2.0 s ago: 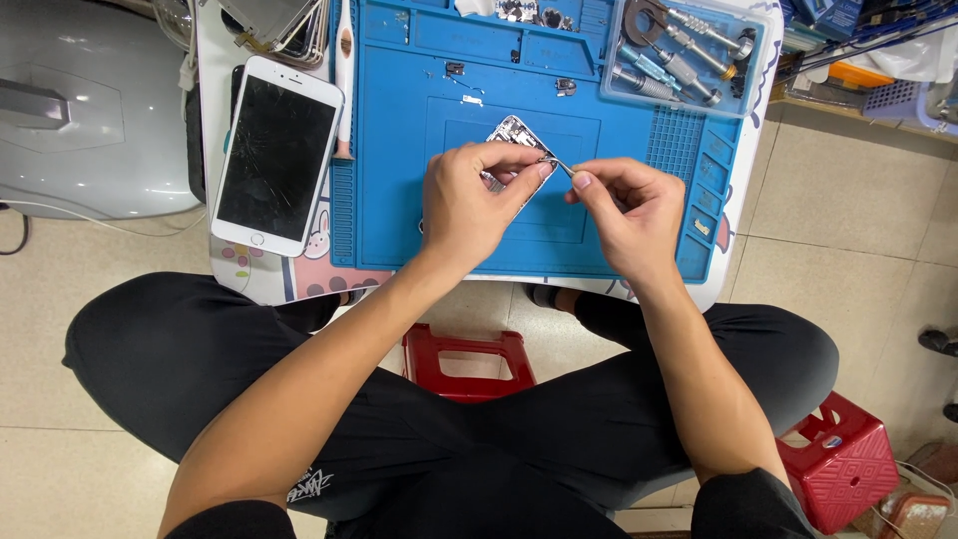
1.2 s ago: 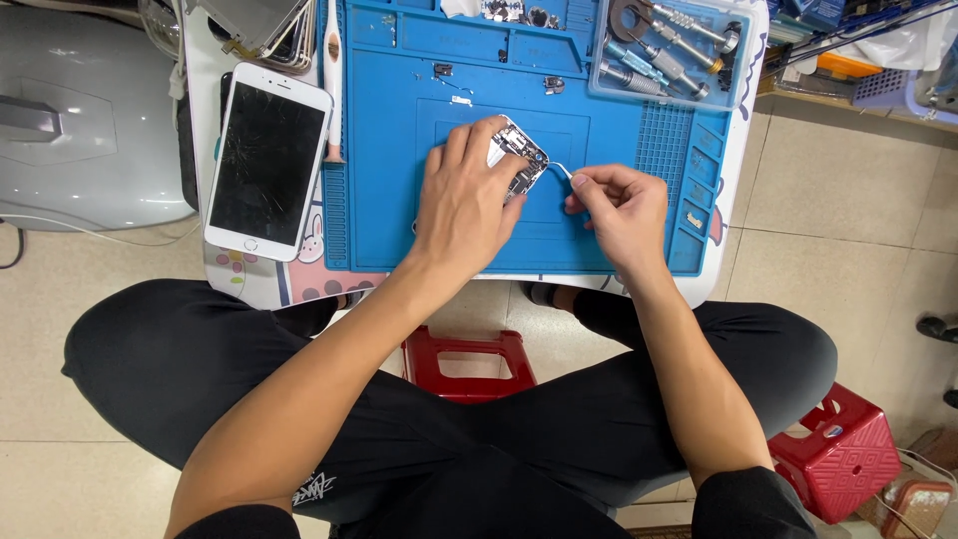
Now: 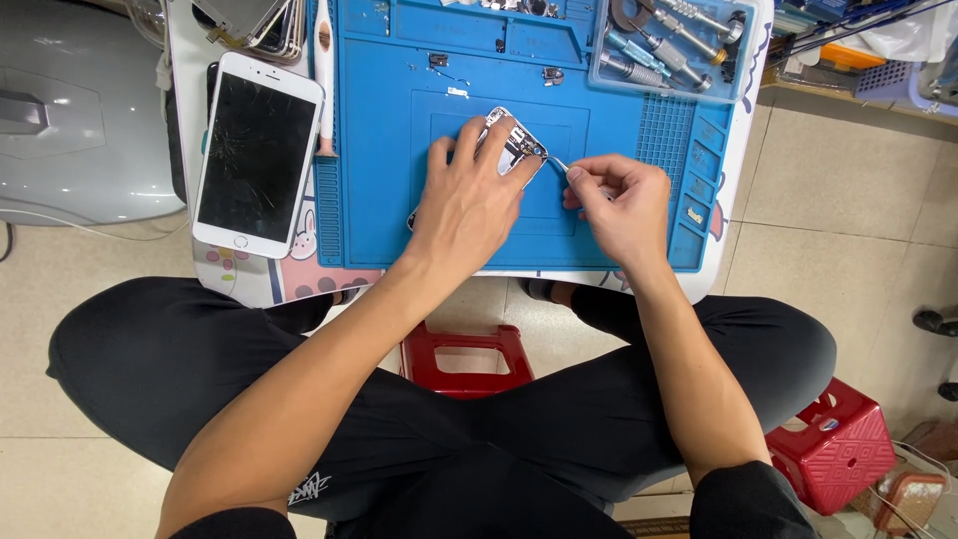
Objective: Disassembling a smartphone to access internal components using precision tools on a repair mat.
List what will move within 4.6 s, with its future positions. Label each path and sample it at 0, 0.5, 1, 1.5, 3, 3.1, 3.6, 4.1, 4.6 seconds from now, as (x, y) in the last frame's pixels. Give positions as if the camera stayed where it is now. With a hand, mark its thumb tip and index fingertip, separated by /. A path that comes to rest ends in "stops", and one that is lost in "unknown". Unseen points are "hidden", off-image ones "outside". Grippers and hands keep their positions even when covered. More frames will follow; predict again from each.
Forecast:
opened smartphone chassis: (481, 175) (481, 175) (480, 175) (481, 176) (505, 190) stops
curved metal tweezers: (578, 178) (583, 174) (583, 181) (581, 180) (660, 160) (662, 160) (664, 147) (645, 140) (644, 141)
left hand: (512, 191)/(530, 165) (513, 193)/(532, 165) (510, 193)/(531, 165) (512, 192)/(525, 157) (465, 185)/(479, 135) (468, 185)/(480, 136) (493, 171)/(488, 112) (494, 175)/(490, 113) (490, 180)/(491, 111)
right hand: (571, 175)/(565, 168) (584, 171)/(575, 169) (578, 172)/(569, 167) (579, 171)/(569, 168) (643, 142)/(636, 138) (640, 143)/(639, 134) (635, 128)/(630, 126) (620, 120)/(613, 118) (620, 121)/(612, 121)

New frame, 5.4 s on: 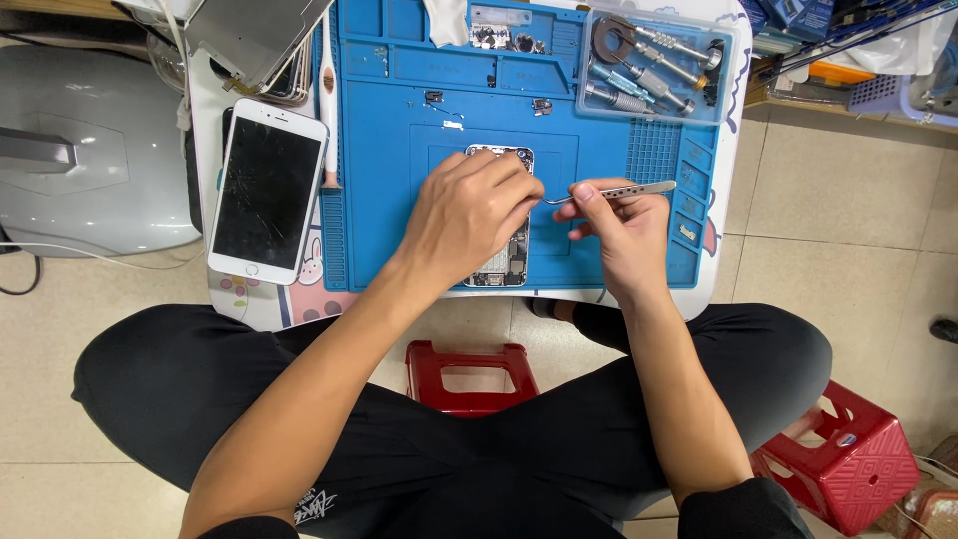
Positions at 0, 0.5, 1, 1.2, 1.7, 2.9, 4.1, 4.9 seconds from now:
curved metal tweezers: (611, 193) (639, 192) (621, 235) (618, 235) (616, 235) (597, 178) (584, 183) (577, 186)
left hand: (536, 196)/(532, 200) (530, 185)/(533, 189) (536, 184)/(545, 186) (537, 185)/(548, 185) (540, 186)/(550, 186) (511, 206)/(514, 158) stops
right hand: (577, 187)/(570, 190) (600, 182)/(598, 174) (580, 206)/(578, 214) (578, 207)/(573, 217) (580, 209)/(573, 218) (565, 167)/(565, 162) (558, 168)/(555, 168) (553, 170)/(551, 168)

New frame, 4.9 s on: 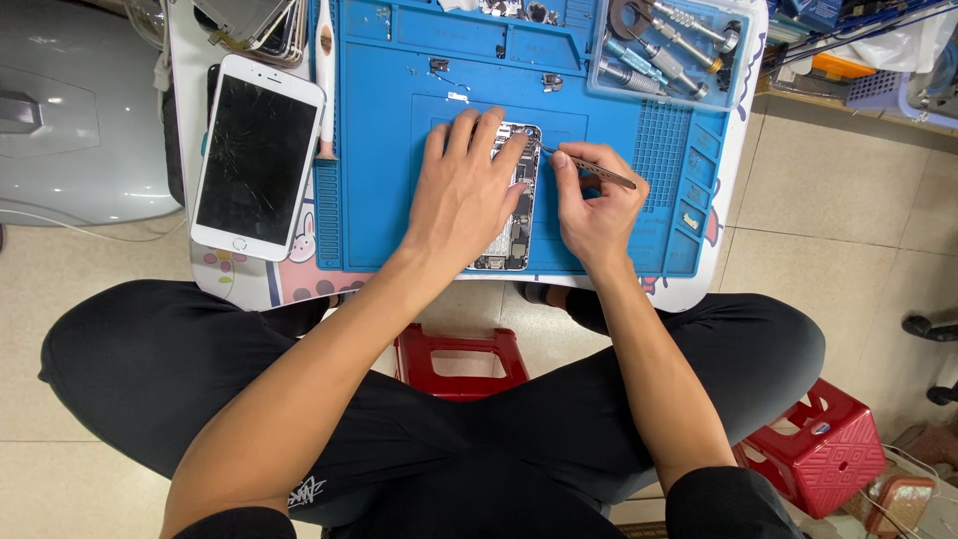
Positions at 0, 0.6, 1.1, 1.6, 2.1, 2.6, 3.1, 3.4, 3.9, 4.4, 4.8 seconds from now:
curved metal tweezers: (588, 166) (585, 168) (593, 166) (591, 180) (585, 213) stops
gray precision screwdriver: (669, 66) (669, 66) (669, 66) (669, 66) (669, 66) (669, 63) (678, 109) (600, 135) (591, 116) (584, 120) (580, 122)
right hand: (561, 149)/(559, 147) (560, 151)/(556, 148) (569, 149)/(568, 147) (610, 163)/(585, 165) (672, 98)/(665, 61) (672, 71)/(681, 63) (654, 114)/(665, 103) (585, 147)/(584, 139) (563, 121)/(566, 115) (556, 125)/(560, 120) (553, 127)/(558, 121)

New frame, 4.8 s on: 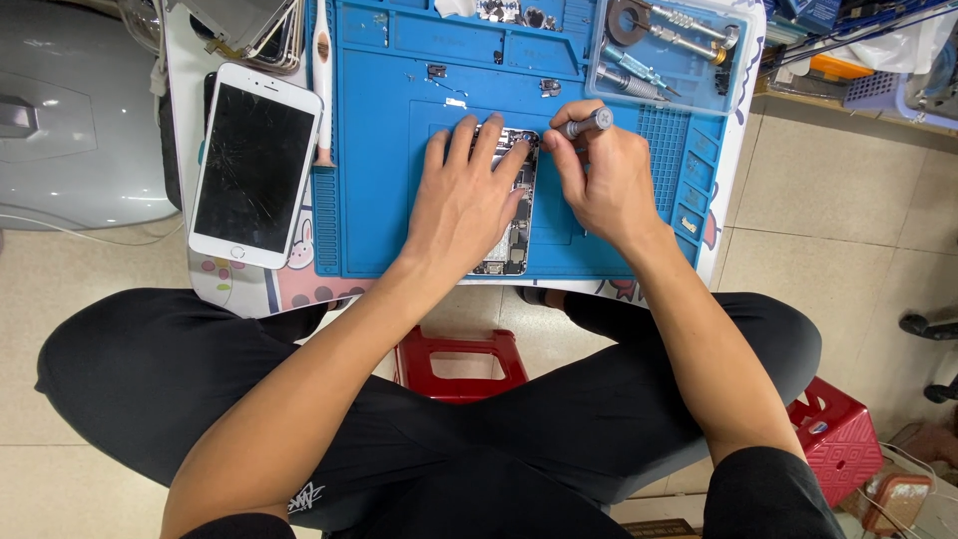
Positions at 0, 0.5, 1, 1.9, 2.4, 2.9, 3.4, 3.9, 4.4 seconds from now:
gray precision screwdriver: (579, 127) (573, 130) (565, 128) (551, 134) hidden hidden hidden hidden (692, 62)
right hand: (553, 133)/(558, 126) (545, 131)/(551, 126) (535, 117)/(560, 118) (566, 112)/(548, 97) (548, 106)/(544, 103) (551, 102)/(545, 103) (554, 105)/(538, 101) (576, 110)/(567, 103) (714, 70)/(709, 61)

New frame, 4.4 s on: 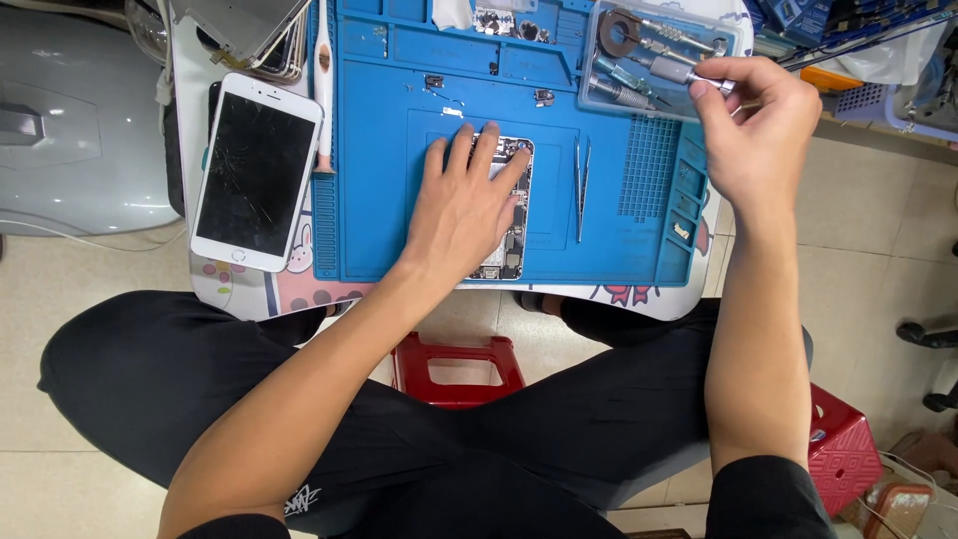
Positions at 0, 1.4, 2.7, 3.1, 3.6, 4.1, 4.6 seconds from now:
opened smartphone chassis: (495, 207) (493, 205) (496, 208) (493, 206) (450, 204) (461, 212) (461, 212)
curved metal tweezers: (582, 189) (582, 189) (548, 163) (540, 152) (533, 182) (544, 167) (545, 180)
gray precision screwdriver: (678, 72) (659, 81) stops
left hand: (515, 199)/(524, 146) (515, 200)/(515, 143) (487, 217)/(480, 168) (466, 204)/(474, 168) (457, 175)/(476, 170) (461, 152)/(462, 133) (406, 77)/(400, 80)
right hand: (700, 80)/(695, 71) (623, 124)/(635, 131) (556, 153)/(543, 149) (541, 148)/(532, 140) (520, 189)/(526, 188) (570, 145)/(543, 173) (552, 157)/(543, 189)

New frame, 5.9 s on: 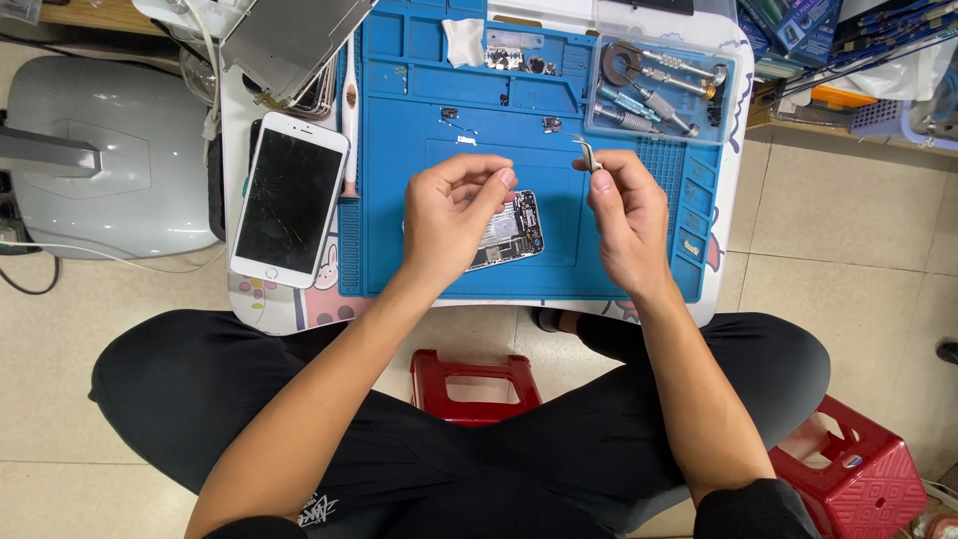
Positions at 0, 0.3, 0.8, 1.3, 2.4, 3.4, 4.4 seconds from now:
curved metal tweezers: (597, 169) (591, 190) (592, 200) (588, 203) (569, 211) stops
left hand: (507, 177)/(510, 166) (515, 183)/(528, 170) (523, 190)/(529, 164) (525, 188)/(531, 169) (506, 232)/(513, 210) (501, 226)/(522, 210) (506, 231)/(525, 207)
right hand: (601, 168)/(578, 168) (576, 181)/(564, 181) (575, 192)/(563, 194) (570, 193)/(558, 199) (564, 204)/(553, 211) (565, 209)/(553, 208) (570, 206)/(559, 203)

